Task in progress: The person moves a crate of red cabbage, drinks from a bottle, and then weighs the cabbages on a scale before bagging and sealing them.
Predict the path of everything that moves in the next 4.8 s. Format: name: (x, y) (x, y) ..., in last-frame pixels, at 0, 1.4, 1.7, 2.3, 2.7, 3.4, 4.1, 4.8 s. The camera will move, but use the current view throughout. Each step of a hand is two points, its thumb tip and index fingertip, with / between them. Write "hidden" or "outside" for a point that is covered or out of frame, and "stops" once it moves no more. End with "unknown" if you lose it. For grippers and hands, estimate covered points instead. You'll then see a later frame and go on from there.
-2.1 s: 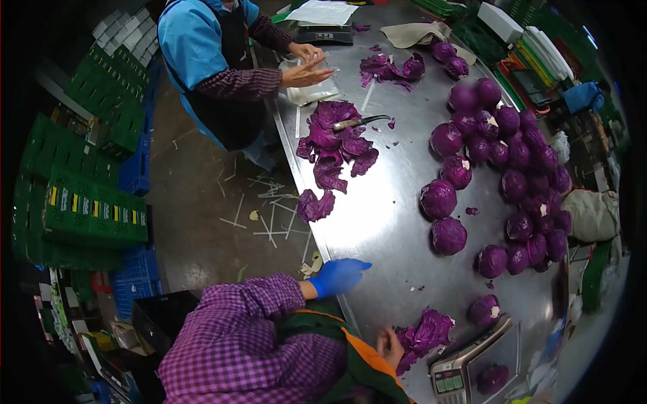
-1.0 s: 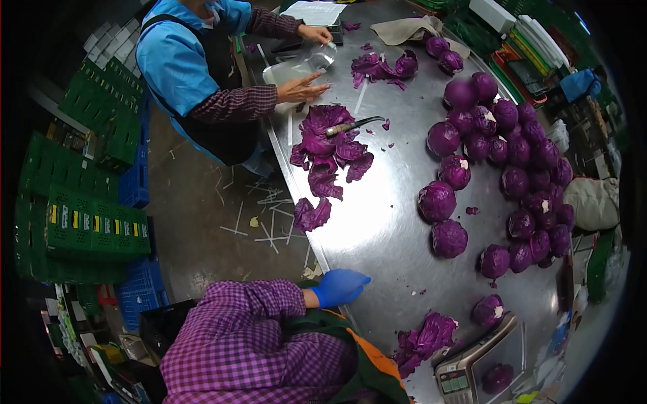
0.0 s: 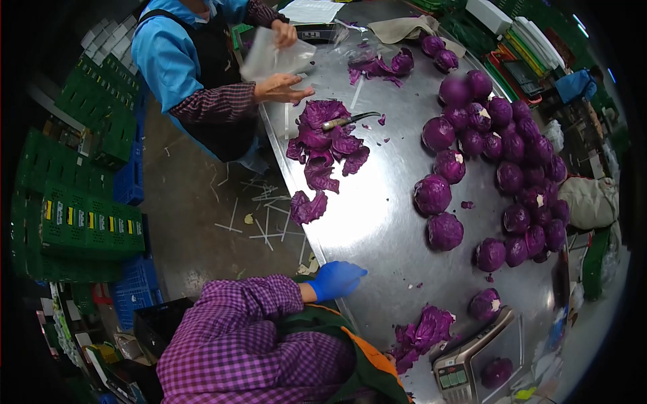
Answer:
clear plastic bag: hidden hidden hidden (354, 54) (354, 54) (354, 64) (454, 153) outside
left hand: (357, 280)/(364, 273) (367, 259)/(373, 251) (382, 206)/(386, 198) (394, 143)/(396, 134) (369, 100)/(352, 103) (370, 73)/(315, 71) (435, 172)/(439, 158) outside/(441, 403)
right hand: (378, 359)/(382, 357) (377, 360)/(380, 358) (377, 359)/(379, 357) (381, 353)/(383, 351) (386, 350)/(388, 346) (365, 360)/(367, 361) (417, 333)/(426, 328) outside

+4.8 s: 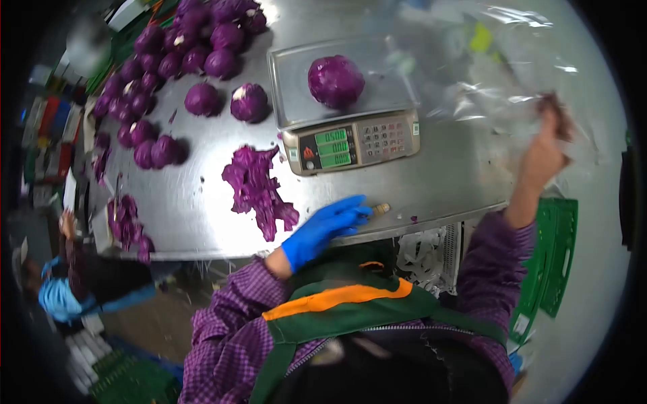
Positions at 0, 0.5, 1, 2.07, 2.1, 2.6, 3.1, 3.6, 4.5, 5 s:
red cabbage: (336, 82) (336, 82) (336, 82) (336, 82) (336, 82) (336, 82) (336, 82) (336, 82) (336, 82) (352, 97)
red cabbage: (221, 64) (221, 64) (221, 64) hidden hidden (230, 36) (299, 74) stops
clear plastic bag: (485, 71) (455, 110) (451, 120) (451, 120) (451, 120) (451, 120) (455, 109) (490, 191) (384, 194) (346, 133)
left hand: (352, 214)/(361, 199) (421, 129)/(417, 109) (390, 79)/(387, 72) (244, 57)/(226, 52) (243, 56)/(220, 51) (247, 32)/(219, 27) (349, 70)/(336, 29) (483, 177)/(473, 181) (344, 178)/(355, 159) (318, 95)/(320, 91)
right hand: (530, 109)/(534, 96) (460, 145)/(458, 130) (463, 174)/(464, 159) (401, 125)/(397, 119) (401, 130)/(397, 125) (444, 132)/(443, 129) (478, 130)/(477, 131) (504, 209)/(506, 187) (413, 151)/(404, 149) (371, 71)/(360, 75)

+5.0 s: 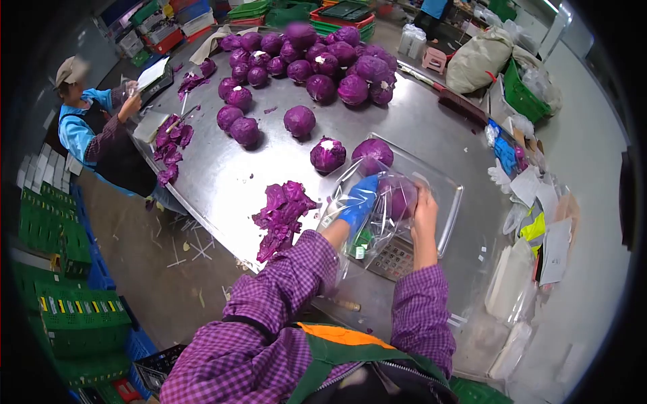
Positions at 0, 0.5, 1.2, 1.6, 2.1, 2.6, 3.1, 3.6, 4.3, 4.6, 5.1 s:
red cabbage: (395, 197) (401, 267) (380, 296) (374, 300) (382, 310) (420, 311) (417, 298) (436, 306) (430, 302) stops
red cabbage: (372, 158) (372, 158) (371, 151) (388, 198) (374, 329) (414, 320) (400, 325) (407, 324) (413, 318) (413, 323) (416, 325)
clear plastic bag: (372, 217) (415, 272) (374, 307) (363, 321) (374, 329) (416, 328) (404, 326) (418, 332) stops
left hand: (375, 178)/(378, 176) (401, 237)/(410, 236) (368, 332)/(380, 324) (347, 322)/(350, 297) (363, 337)/(369, 325) (414, 319)/(422, 312) (396, 336)/(402, 331) (399, 340)/(405, 334) (391, 359)/(402, 337) (385, 354)/(393, 333) (393, 356)/(393, 356)
right hand: (422, 189)/(413, 185) (453, 280)/(451, 274) (361, 165)/(398, 139) (411, 205)/(393, 191) (392, 351)/(390, 329) (421, 347)/(454, 333) (418, 342)/(415, 342) (439, 351)/(435, 349) (406, 333)/(435, 327) (413, 347)/(428, 330) (408, 343)/(435, 332)

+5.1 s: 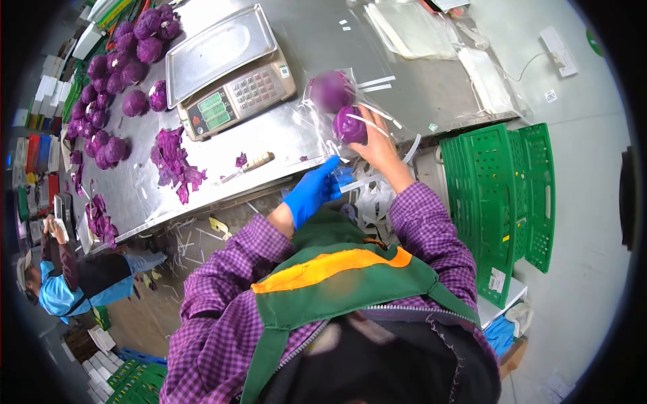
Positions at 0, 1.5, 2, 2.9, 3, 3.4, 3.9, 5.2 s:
red cabbage: (331, 92) (326, 87) (342, 97) (399, 136) (427, 162) (546, 234) (524, 267) (541, 276)
red cabbage: (351, 125) (341, 120) (343, 135) (375, 94) (417, 117) (561, 213) (541, 250) (554, 261)
clear plastic bag: (344, 121) (333, 108) (342, 117) (384, 106) (423, 131) (552, 218) (532, 255) (546, 265)
green plastic folding crate: (497, 202) (497, 202) (497, 202) (497, 202) (497, 202) (497, 202) (497, 202) (520, 208)
left hand: (338, 167)/(348, 169) (311, 150)/(319, 147) (313, 122)/(312, 129) (362, 69)/(377, 82) (408, 88)/(417, 106) (532, 178)/(528, 172) (549, 205)/(542, 202) (509, 206)/(516, 195)
right hand: (354, 146)/(361, 108) (382, 143)/(379, 140) (372, 125)/(372, 137) (390, 121)/(386, 81) (430, 148)/(418, 109) (558, 234)/(559, 213) (536, 266)/(536, 259) (550, 275)/(550, 265)

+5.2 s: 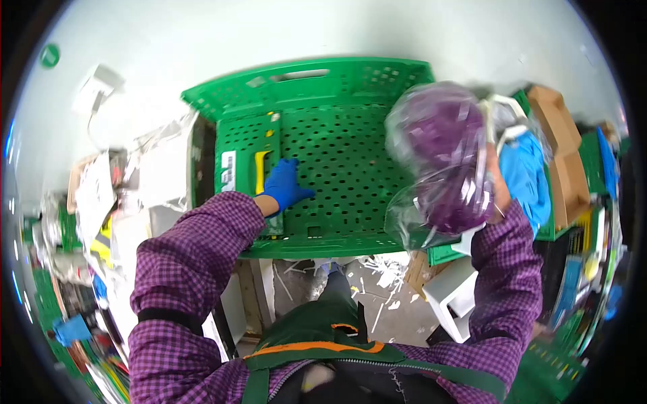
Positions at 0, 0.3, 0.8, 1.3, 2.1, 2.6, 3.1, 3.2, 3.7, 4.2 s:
red cabbage: (454, 202) (386, 210) hidden hidden hidden hidden hidden hidden hidden hidden
red cabbage: (442, 126) (344, 194) (376, 226) hidden hidden hidden hidden hidden hidden hidden
red cabbage: hidden hidden hidden (158, 391) (158, 391) outside (187, 395) stops
clear plastic bag: (440, 165) (361, 201) (382, 228) hidden hidden hidden hidden hidden hidden hidden
clear plastic bag: (178, 320) (178, 320) (178, 320) (178, 320) (178, 320) (185, 329) (180, 359) (182, 369) (208, 393) outside
green plastic folding crate: (323, 167) (321, 161) (315, 222) stops
left hand: (316, 192)/(303, 165) (284, 190)/(269, 167) (154, 222)/(158, 208) (212, 400)/(213, 397) (169, 397)/outside outside (183, 395)/(169, 391) (182, 389)/(178, 386) outside outside
right hand: (467, 165)/(448, 141) (366, 193)/(361, 195) (384, 225)/(369, 201) (248, 268)/(249, 240) (204, 397)/(203, 392) (180, 355)/(176, 352) (180, 388)/(178, 381) outside/(171, 394) outside/(187, 399) outside

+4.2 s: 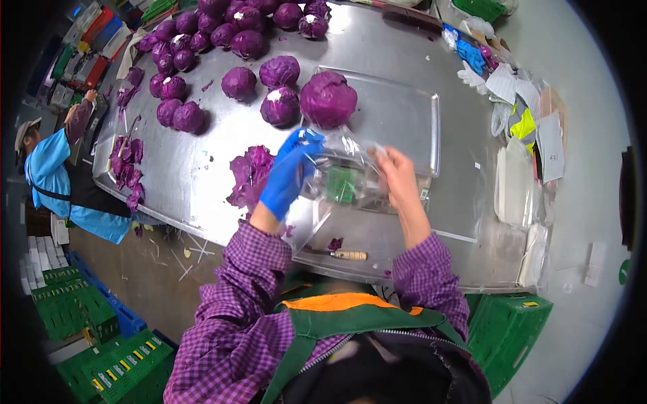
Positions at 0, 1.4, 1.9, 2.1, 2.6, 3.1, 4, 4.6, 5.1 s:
red cabbage: (328, 99) (425, 268) (420, 269) (427, 288) (422, 286) (429, 281) (419, 257) (409, 238) (458, 281)
clear plastic bag: (342, 170) (412, 294) (400, 294) (405, 309) (403, 307) (411, 301) (417, 260) (403, 244) (458, 278)
left hand: (311, 145)/(315, 138) (423, 324)/(438, 304) (366, 314)/(368, 319) (370, 325)/(374, 325) (364, 319)/(366, 321) (373, 308)/(400, 304) (419, 240)/(416, 216) (394, 209)/(402, 219) (467, 247)/(467, 258)
right hand: (377, 153)/(370, 152) (416, 309)/(427, 296) (410, 336)/(416, 330) (405, 346)/(412, 340) (370, 348)/(374, 347) (422, 319)/(434, 309) (432, 255)/(428, 257) (428, 237)/(428, 225) (474, 276)/(468, 271)

